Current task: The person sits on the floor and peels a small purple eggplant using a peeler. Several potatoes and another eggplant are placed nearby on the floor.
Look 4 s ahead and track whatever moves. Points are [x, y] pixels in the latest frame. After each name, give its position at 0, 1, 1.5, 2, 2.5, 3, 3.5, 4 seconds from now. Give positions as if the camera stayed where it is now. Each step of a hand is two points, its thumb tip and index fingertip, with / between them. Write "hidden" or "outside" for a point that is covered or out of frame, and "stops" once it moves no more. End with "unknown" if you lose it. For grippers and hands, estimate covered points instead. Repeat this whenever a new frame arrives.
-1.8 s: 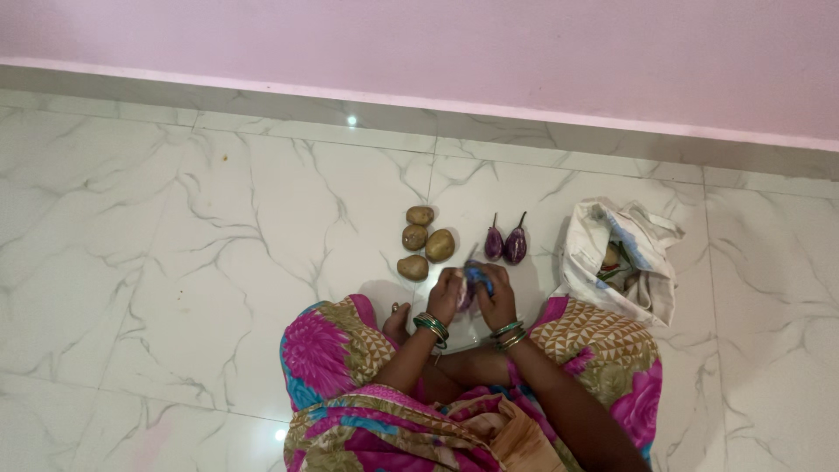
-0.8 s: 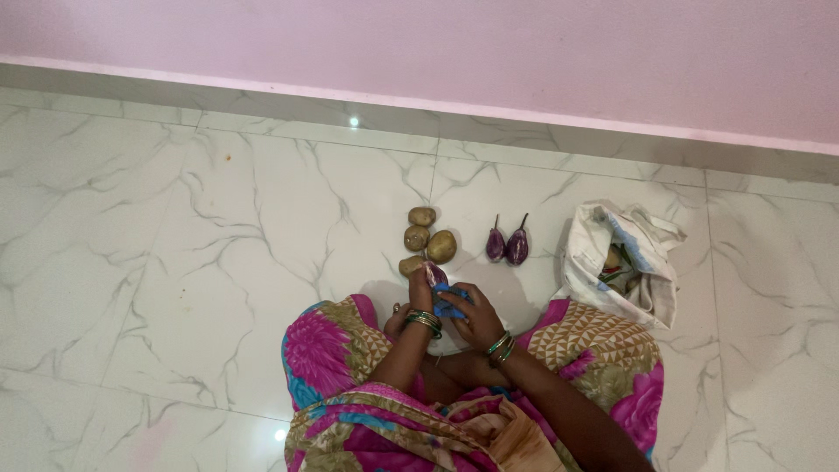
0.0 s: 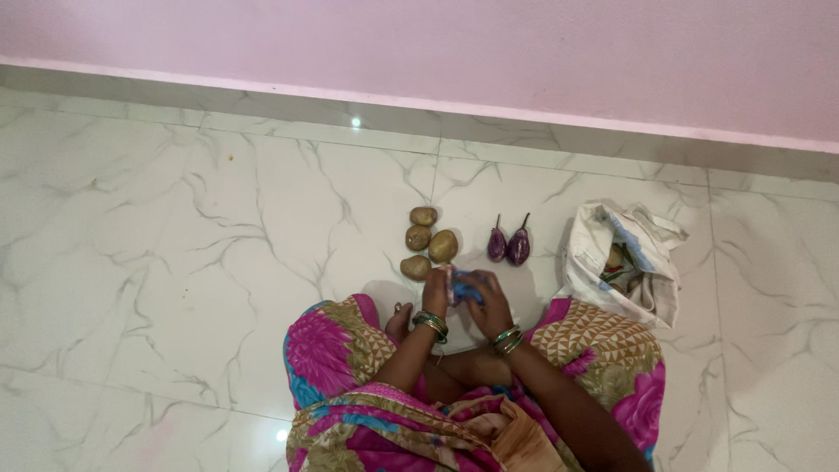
blue peeler: [465, 288] [458, 293] [479, 279] [474, 282] [471, 285] [459, 294] stops
left hand: [441, 268]/[450, 269] [434, 265]/[443, 269] [458, 276]/[462, 280] [454, 274]/[458, 278] [447, 271]/[456, 273] [437, 264]/[443, 265] [428, 263]/[439, 265] [429, 263]/[438, 266]
right hand: [471, 299]/[463, 278] [466, 307]/[457, 282] [482, 286]/[478, 266] [474, 288]/[471, 268] [475, 294]/[470, 272] [465, 306]/[457, 282] [460, 314]/[448, 291] [462, 311]/[451, 288]

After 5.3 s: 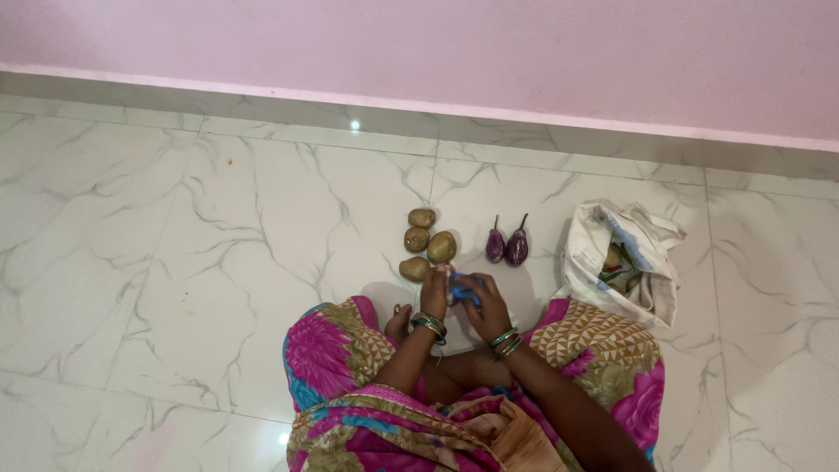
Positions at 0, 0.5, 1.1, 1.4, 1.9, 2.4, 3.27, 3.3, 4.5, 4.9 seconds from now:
blue peeler: [463, 290] [454, 295] [455, 293] [478, 275] [474, 279] [459, 289] [476, 277] stops
left hand: [439, 269]/[446, 270] [432, 263]/[440, 265] [432, 264]/[439, 266] [457, 273]/[461, 276] [454, 273]/[459, 277] [436, 267]/[443, 269] [453, 272]/[459, 276] stops
right hand: [467, 301]/[461, 279] [460, 309]/[453, 286] [462, 308]/[453, 285] [477, 280]/[475, 264] [477, 287]/[475, 267] [464, 301]/[459, 280] [477, 288]/[473, 267] stops

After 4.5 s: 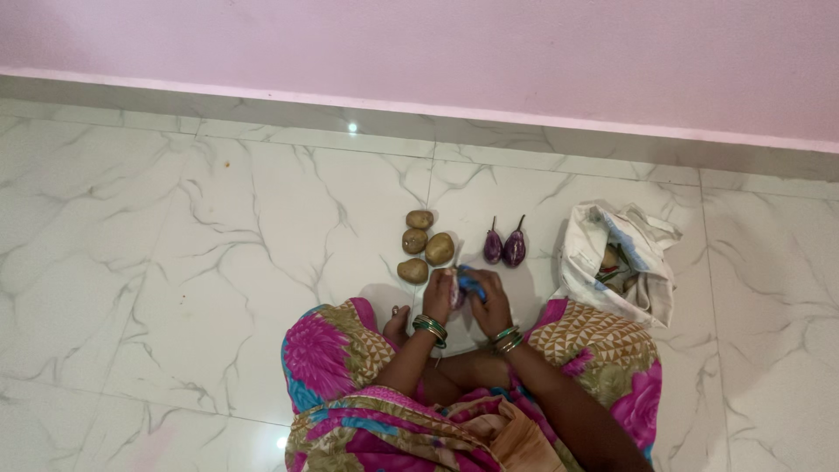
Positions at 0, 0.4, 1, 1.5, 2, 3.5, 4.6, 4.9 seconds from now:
small purple eggplant: [456, 291] [459, 293] [455, 290] [444, 280] [438, 279] [461, 295] [460, 293] [442, 281]
blue peeler: [469, 282] [473, 280] [470, 283] [455, 296] [450, 300] [474, 279] [473, 280] [456, 293]
left hand: [446, 272]/[454, 274] [452, 275]/[457, 279] [448, 273]/[454, 274] [431, 265]/[437, 267] [426, 265]/[432, 269] [454, 276]/[458, 281] [451, 276]/[457, 280] [428, 266]/[435, 271]
right hand: [475, 293]/[469, 270] [475, 287]/[472, 268] [473, 289]/[467, 270] [460, 310]/[453, 288] [455, 315]/[448, 292] [475, 285]/[474, 269] [473, 287]/[471, 268] [461, 307]/[455, 284]

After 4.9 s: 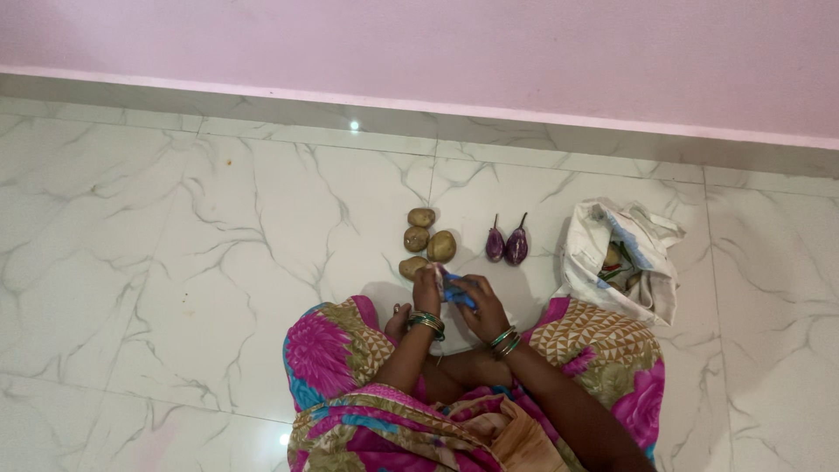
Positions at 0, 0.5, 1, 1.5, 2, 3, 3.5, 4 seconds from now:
small purple eggplant: [443, 279] [454, 288] stops
blue peeler: [458, 291] [466, 283] stops
left hand: [429, 264]/[436, 268] [446, 269]/[452, 275] [447, 269]/[452, 272] [453, 271]/[458, 276] [450, 272]/[454, 275] stops
right hand: [462, 305]/[456, 282] [470, 296]/[466, 271] [470, 292]/[468, 270] [474, 286]/[473, 268] [471, 283]/[469, 267] stops

